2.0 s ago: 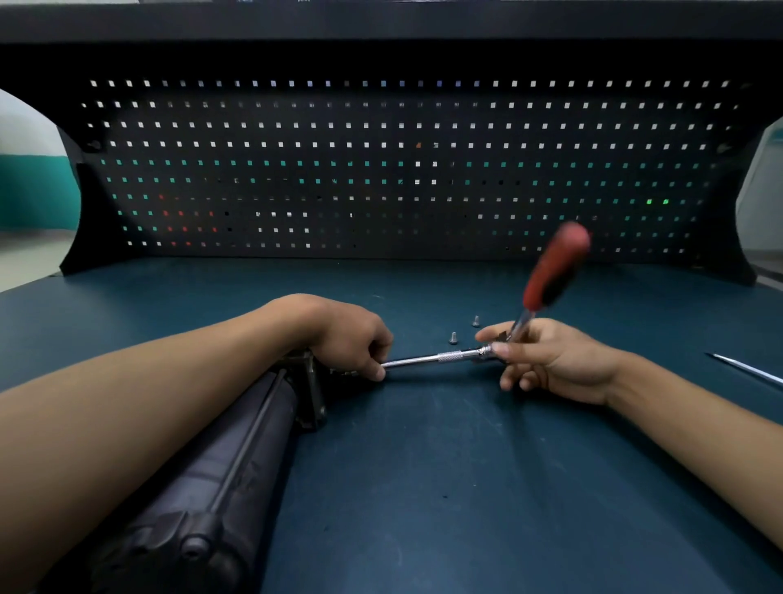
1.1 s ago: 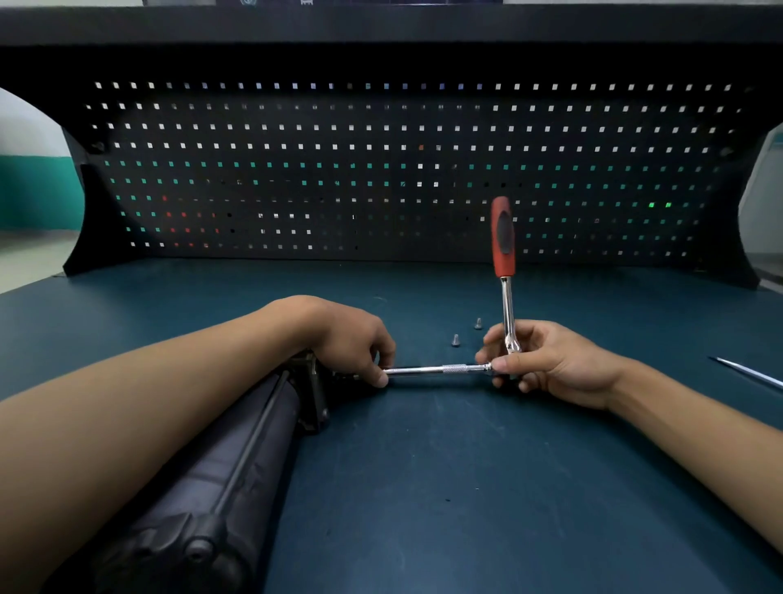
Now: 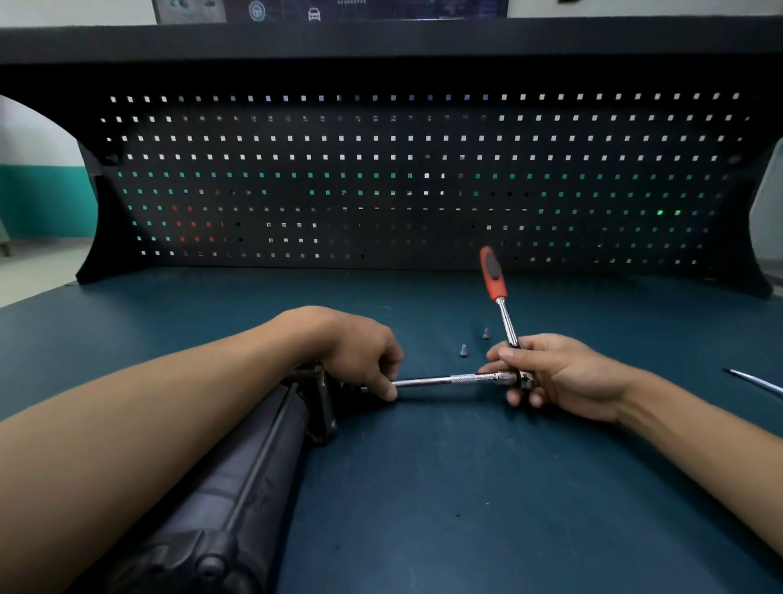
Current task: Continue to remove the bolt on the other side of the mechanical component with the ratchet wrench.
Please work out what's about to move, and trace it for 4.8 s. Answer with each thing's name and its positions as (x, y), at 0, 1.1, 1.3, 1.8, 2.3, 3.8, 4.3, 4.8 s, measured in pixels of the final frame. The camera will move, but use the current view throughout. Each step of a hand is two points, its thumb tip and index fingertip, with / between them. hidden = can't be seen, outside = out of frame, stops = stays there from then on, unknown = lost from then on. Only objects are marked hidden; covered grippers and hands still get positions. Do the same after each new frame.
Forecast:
red-handled ratchet wrench with extension bar: (508, 328) (531, 376) (529, 373) (510, 326) (501, 337) (509, 329) (508, 336) (528, 368)
right hand: (499, 356)/(488, 360) (508, 399)/(504, 388) (509, 400)/(495, 382) (496, 345)/(480, 366) (498, 357)/(487, 367) (494, 346)/(479, 366) (500, 375)/(486, 359) (502, 401)/(494, 386)

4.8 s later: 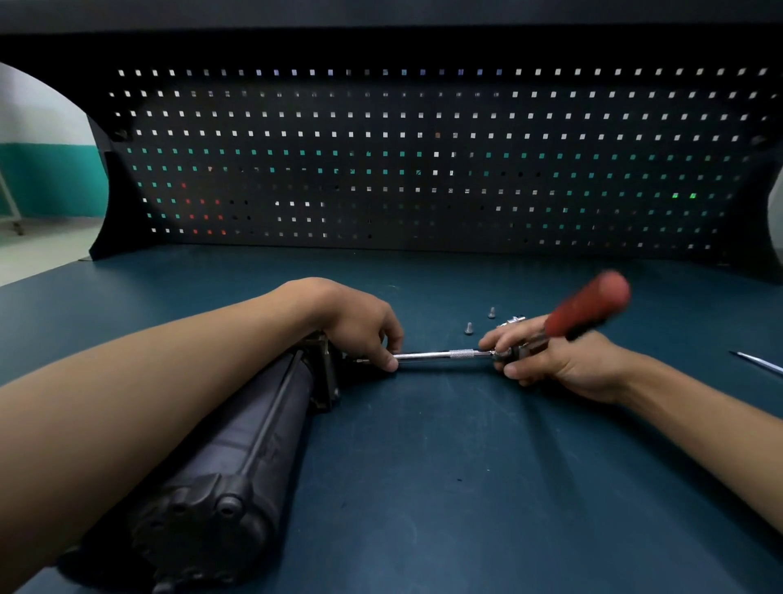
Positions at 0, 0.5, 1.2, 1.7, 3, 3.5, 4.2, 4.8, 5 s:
red-handled ratchet wrench with extension bar: (533, 344) (535, 333) (509, 313) (529, 322) (505, 314) (527, 321) (530, 331) (513, 316) (513, 316)
right hand: (507, 377)/(499, 361) (501, 352)/(478, 339) (503, 335)/(489, 343) (505, 368)/(490, 344) (500, 326)/(497, 345) (510, 372)/(493, 347) (502, 362)/(484, 347) (492, 338)/(486, 351) (495, 350)/(489, 350)

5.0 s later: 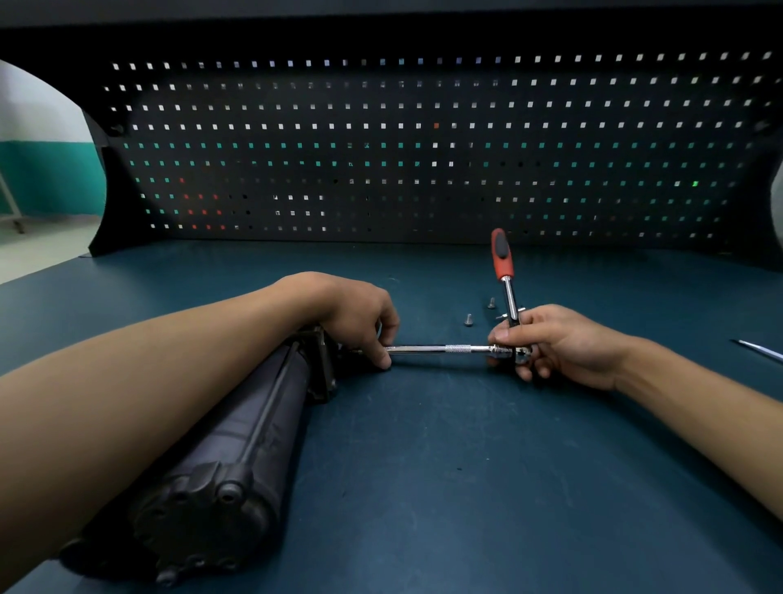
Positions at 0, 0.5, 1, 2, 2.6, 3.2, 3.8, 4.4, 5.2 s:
red-handled ratchet wrench with extension bar: (513, 306) (532, 322) (530, 334) (577, 299) (596, 296) (558, 298) (537, 299) (522, 311) (510, 311)
left hand: (388, 366)/(379, 350) (390, 366)/(377, 354) (392, 361)/(377, 352) (351, 345)/(349, 346) (441, 321)/(450, 311) (431, 296)/(421, 309) (415, 374)/(410, 373) (404, 379)/(401, 376) (403, 387)/(395, 382)
right hand: (494, 340)/(488, 340) (497, 366)/(496, 353) (496, 362)/(499, 354) (533, 326)/(538, 316) (545, 332)/(553, 320) (525, 341)/(520, 343) (510, 348)/(495, 346) (497, 365)/(491, 361) (471, 319)/(499, 339)

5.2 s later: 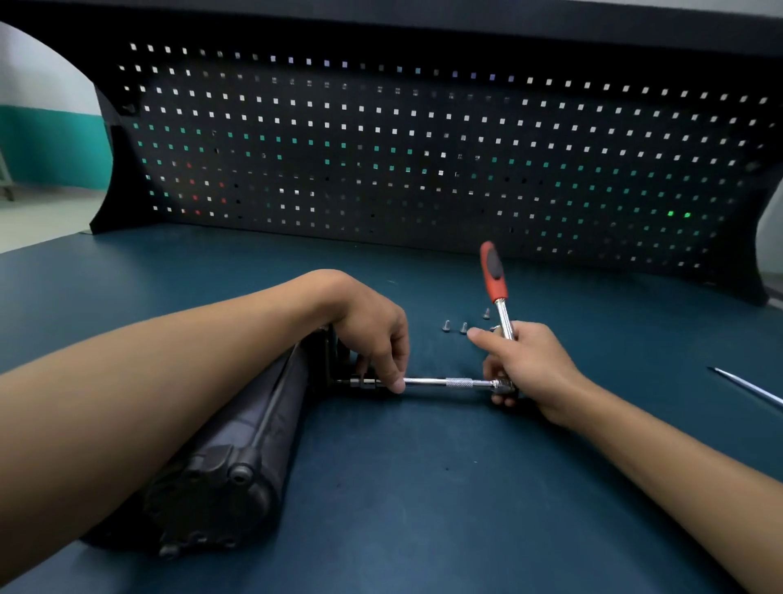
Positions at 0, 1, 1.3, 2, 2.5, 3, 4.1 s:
red-handled ratchet wrench with extension bar: (505, 323) (526, 369) (521, 323) (505, 343) (519, 342) (526, 375) (508, 343)
left hand: (397, 388)/(390, 383) (393, 385)/(384, 380) (390, 388)/(383, 381) (383, 393)/(377, 383) (386, 392)/(378, 378) (386, 389)/(380, 382) (378, 399)/(376, 389)
right hand: (468, 328)/(492, 349) (467, 364)/(477, 364) (476, 309)/(475, 348) (501, 384)/(488, 352) (494, 396)/(493, 372) (490, 376)/(485, 349) (496, 353)/(515, 381)

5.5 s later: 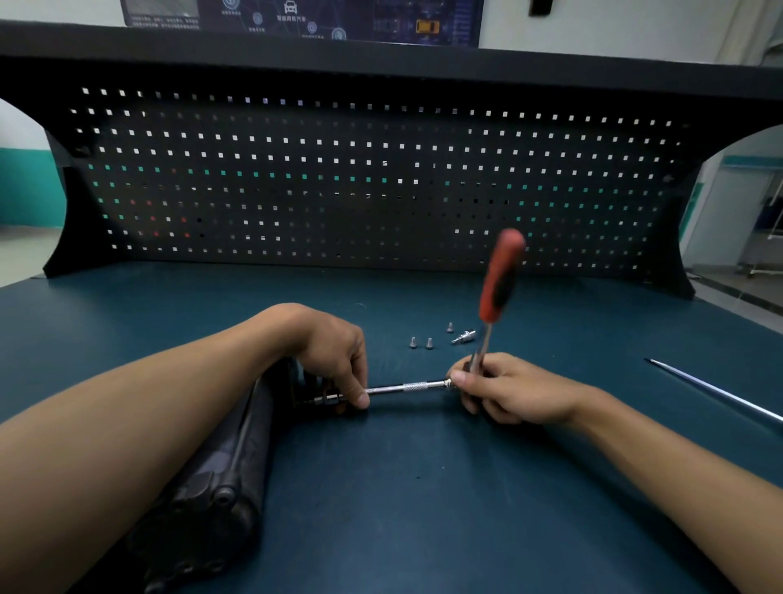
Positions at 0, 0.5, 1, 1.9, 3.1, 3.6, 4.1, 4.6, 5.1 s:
red-handled ratchet wrench with extension bar: (482, 348) (462, 346) (468, 336) (484, 389) (469, 340) (484, 402) (471, 336) (467, 342) (478, 373)
right hand: (448, 373)/(459, 390) (451, 350)/(472, 381) (452, 362)/(452, 368) (461, 409)/(470, 420) (438, 352)/(436, 378) (430, 381)/(420, 377) (434, 340)/(431, 385) (437, 364)/(432, 393) (434, 363)/(427, 383)

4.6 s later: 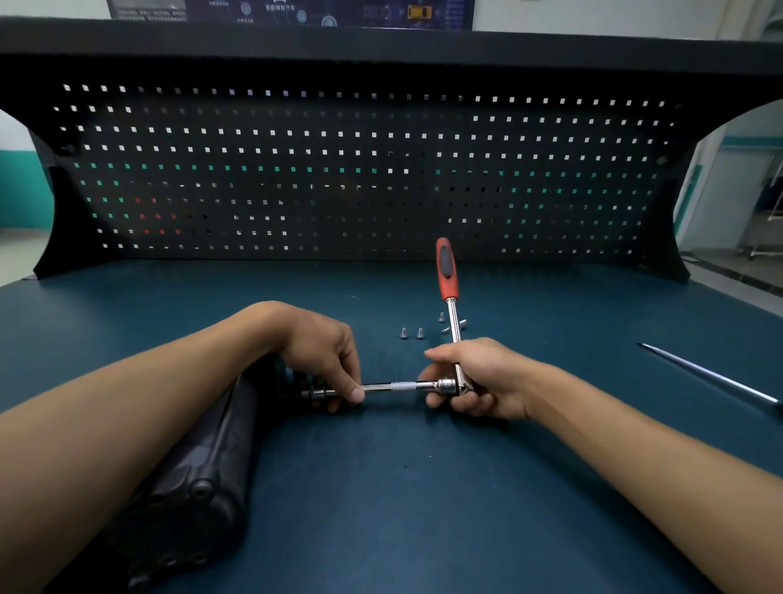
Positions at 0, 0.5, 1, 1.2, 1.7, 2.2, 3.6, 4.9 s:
red-handled ratchet wrench with extension bar: (455, 331) (466, 362) (471, 382) (462, 371) (454, 326) (446, 328) (481, 367) (477, 344)
left hand: (361, 400)/(349, 405) (362, 384)/(359, 395) (363, 381)/(359, 393) (361, 386)/(355, 394) (361, 392)/(355, 400) (331, 331)/(300, 336) (333, 341)/(330, 340) (410, 397)/(397, 406)
right hand: (426, 354)/(422, 383) (421, 353)/(416, 373) (419, 352)/(420, 358) (416, 359)/(435, 378) (419, 333)/(419, 378) (419, 340)/(416, 376) (431, 370)/(431, 379) (431, 360)/(466, 375)

